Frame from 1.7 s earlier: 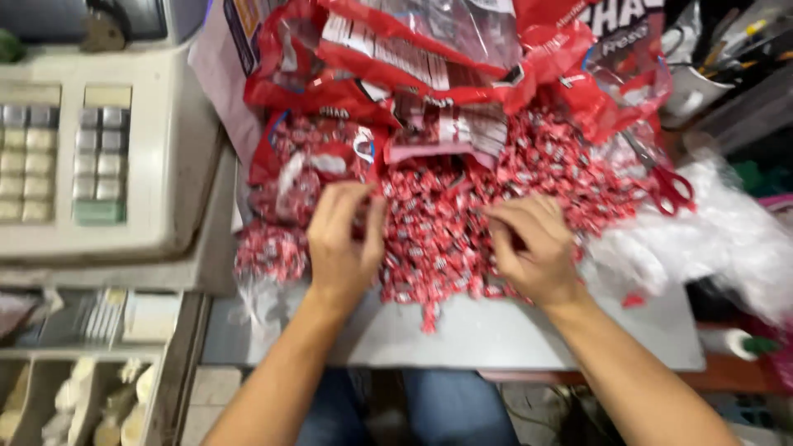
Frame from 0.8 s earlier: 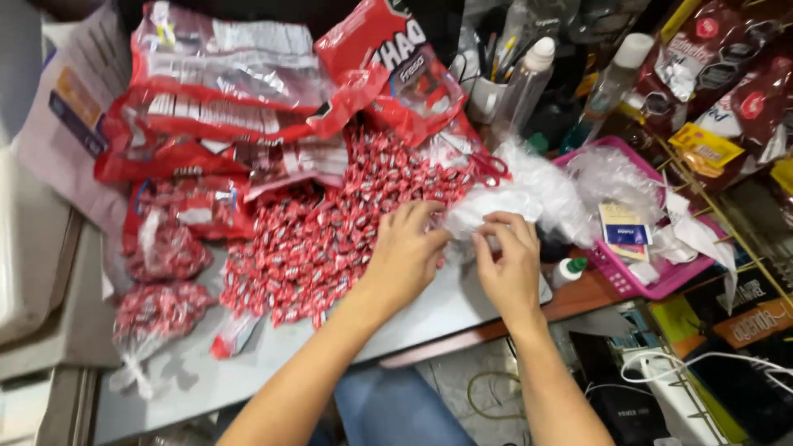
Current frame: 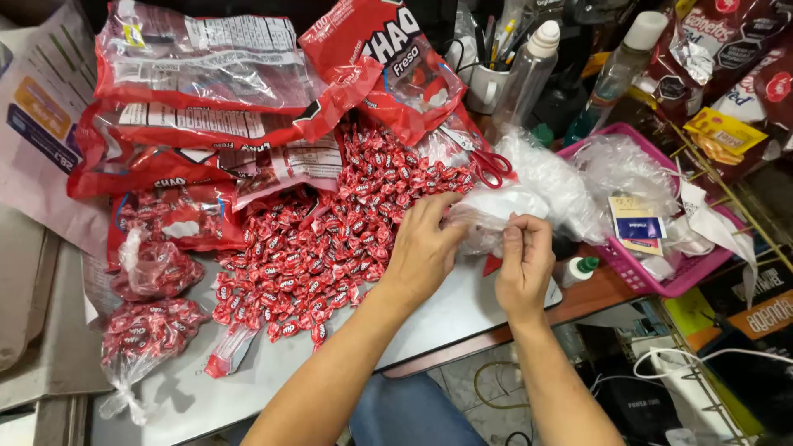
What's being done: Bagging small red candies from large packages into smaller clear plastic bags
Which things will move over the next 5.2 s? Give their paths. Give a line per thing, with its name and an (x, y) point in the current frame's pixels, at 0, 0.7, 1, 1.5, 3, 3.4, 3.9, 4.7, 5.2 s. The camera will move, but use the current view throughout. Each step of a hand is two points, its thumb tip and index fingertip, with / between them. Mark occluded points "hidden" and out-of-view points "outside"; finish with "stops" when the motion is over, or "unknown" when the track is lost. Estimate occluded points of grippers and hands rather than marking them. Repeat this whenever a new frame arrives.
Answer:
small clear plastic bag: (481, 227) (468, 238) (467, 236) (430, 238) (336, 230) (332, 230) (339, 231) (325, 230) (313, 202)
left hand: (468, 231)/(465, 229) (451, 234)/(449, 238) (466, 249)/(459, 246) (384, 217)/(384, 218) (281, 196)/(261, 194) (282, 196)/(257, 194) (279, 194)/(255, 208) (261, 199)/(256, 193) (278, 211)/(296, 212)
right hand: (515, 229)/(510, 227) (472, 246)/(473, 234) (480, 245)/(468, 233) (498, 239)/(488, 230) (318, 195)/(316, 183) (318, 181)/(325, 160) (336, 190)/(335, 181) (309, 224)/(320, 196) (353, 181)/(354, 154)

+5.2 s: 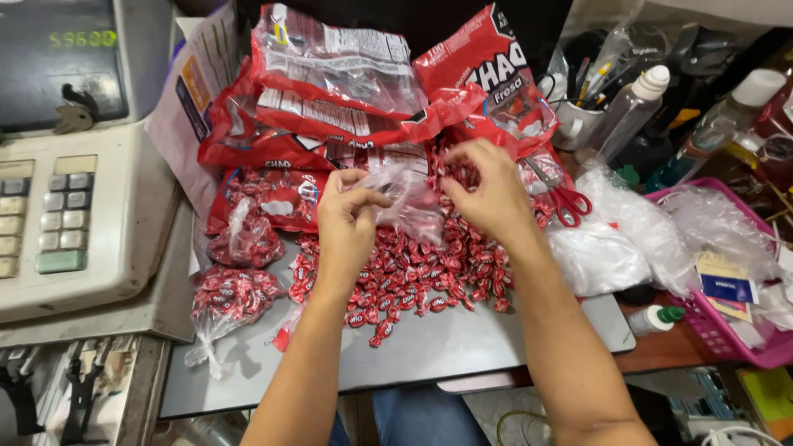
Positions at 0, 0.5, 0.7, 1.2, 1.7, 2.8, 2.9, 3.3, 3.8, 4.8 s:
small clear plastic bag: (405, 204) (415, 203) (424, 206) (425, 227) (428, 242) (418, 224) (417, 224) (425, 233) (392, 190) (395, 205)
left hand: (371, 208)/(390, 211) (375, 198)/(398, 184) (390, 206)/(408, 179) (375, 202)/(403, 175) (383, 210)/(411, 189) (380, 203)/(394, 172) (383, 202)/(396, 171) (393, 210)/(401, 174) (374, 199)/(365, 141) (396, 203)/(387, 152)
right hand: (440, 193)/(445, 167) (460, 180)/(456, 167) (444, 167)/(442, 154) (453, 189)/(455, 164) (453, 165)/(448, 146) (459, 184)/(456, 176) (459, 166)/(462, 147) (442, 170)/(440, 151) (467, 180)/(458, 165) (459, 162)/(472, 147)

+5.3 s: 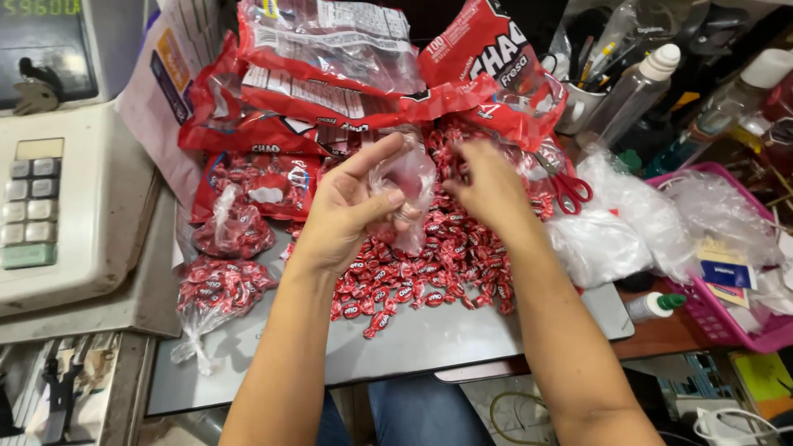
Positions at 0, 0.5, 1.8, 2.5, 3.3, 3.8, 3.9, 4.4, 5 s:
left hand: (405, 198)/(398, 138) (406, 194)/(395, 138) (404, 195)/(396, 142) (401, 193)/(395, 142) (390, 181)/(379, 128) (395, 186)/(382, 131) stops
right hand: (447, 179)/(449, 149) (430, 158)/(444, 139) (424, 157)/(445, 128) (467, 129)/(469, 105) (452, 161)/(458, 147) (443, 174)/(446, 147) (442, 185)/(440, 165) (460, 152)/(459, 135) (460, 183)/(454, 171)

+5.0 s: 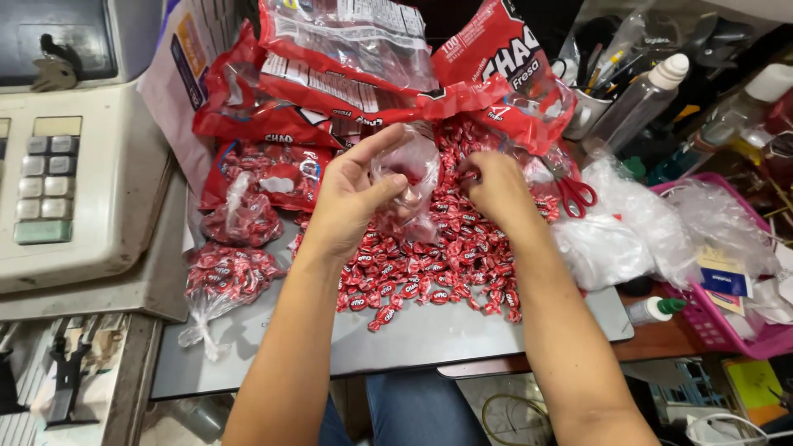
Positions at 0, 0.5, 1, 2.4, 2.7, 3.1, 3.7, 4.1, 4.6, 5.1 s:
red wrapped candy: hidden hidden hidden hidden (462, 132) (423, 154) hidden hidden hidden hidden
left hand: (408, 183)/(401, 130) (414, 186)/(409, 132) (399, 172)/(388, 115) (408, 180)/(399, 127) (413, 183)/(406, 129) (412, 185)/(405, 130) (410, 184)/(403, 129) (420, 188)/(416, 132) (409, 183)/(401, 129) (409, 183)/(403, 130)
right hand: (468, 185)/(462, 173) (421, 171)/(425, 153) (480, 176)/(470, 164) (468, 163)/(469, 148) (471, 147)/(472, 125) (449, 155)/(445, 129) (467, 199)/(460, 182) (448, 150)/(456, 119) (450, 189)/(446, 171) (447, 161)/(459, 126)

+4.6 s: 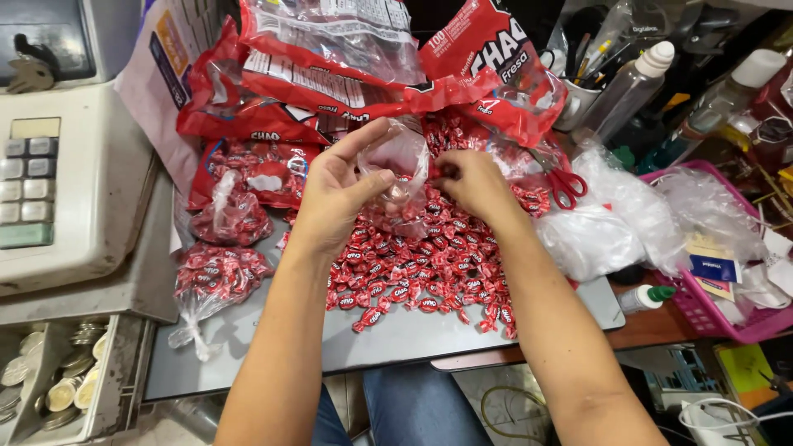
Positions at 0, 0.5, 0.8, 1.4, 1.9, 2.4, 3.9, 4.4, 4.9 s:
right hand: (439, 182)/(435, 165) (433, 154)/(444, 118) (454, 190)/(445, 173) (434, 140)/(446, 126) (417, 153)/(418, 142) (454, 181)/(444, 171) (425, 175)/(427, 155) (448, 153)/(446, 138) (475, 209)/(471, 188)

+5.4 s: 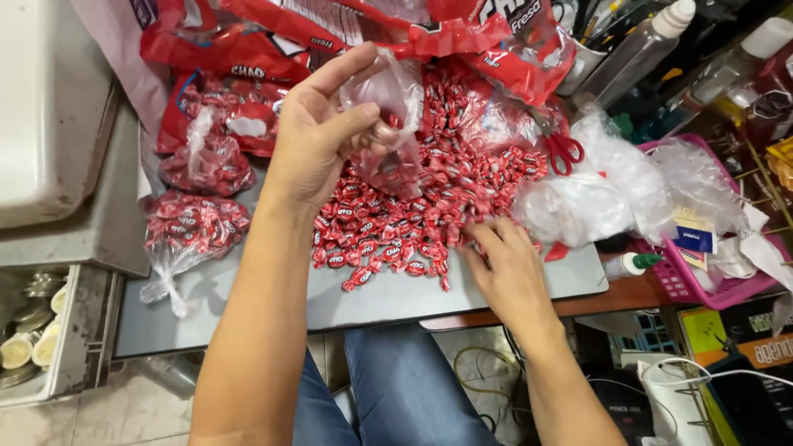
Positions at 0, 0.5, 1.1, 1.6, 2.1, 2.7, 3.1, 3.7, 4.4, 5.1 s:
small clear plastic bag: (385, 126) (384, 126) (390, 130) (393, 135) (386, 133) (384, 128) (381, 130) (376, 134) (392, 131) (347, 69)
left hand: (381, 114)/(373, 53) (381, 115)/(370, 48) (392, 128)/(387, 59) (397, 129)/(395, 62) (386, 115)/(382, 52) (384, 114)/(380, 51) (383, 117)/(379, 52) (346, 94)/(362, 64) (359, 76)/(433, 85) (387, 94)/(394, 98)
right hand: (461, 250)/(465, 232) (489, 220)/(485, 211) (460, 156)/(459, 146) (484, 179)/(488, 155) (408, 129)/(406, 119) (463, 188)/(450, 173) (459, 140)/(461, 132) (374, 142)/(390, 78) (394, 155)/(409, 164) (510, 42)/(486, 67)

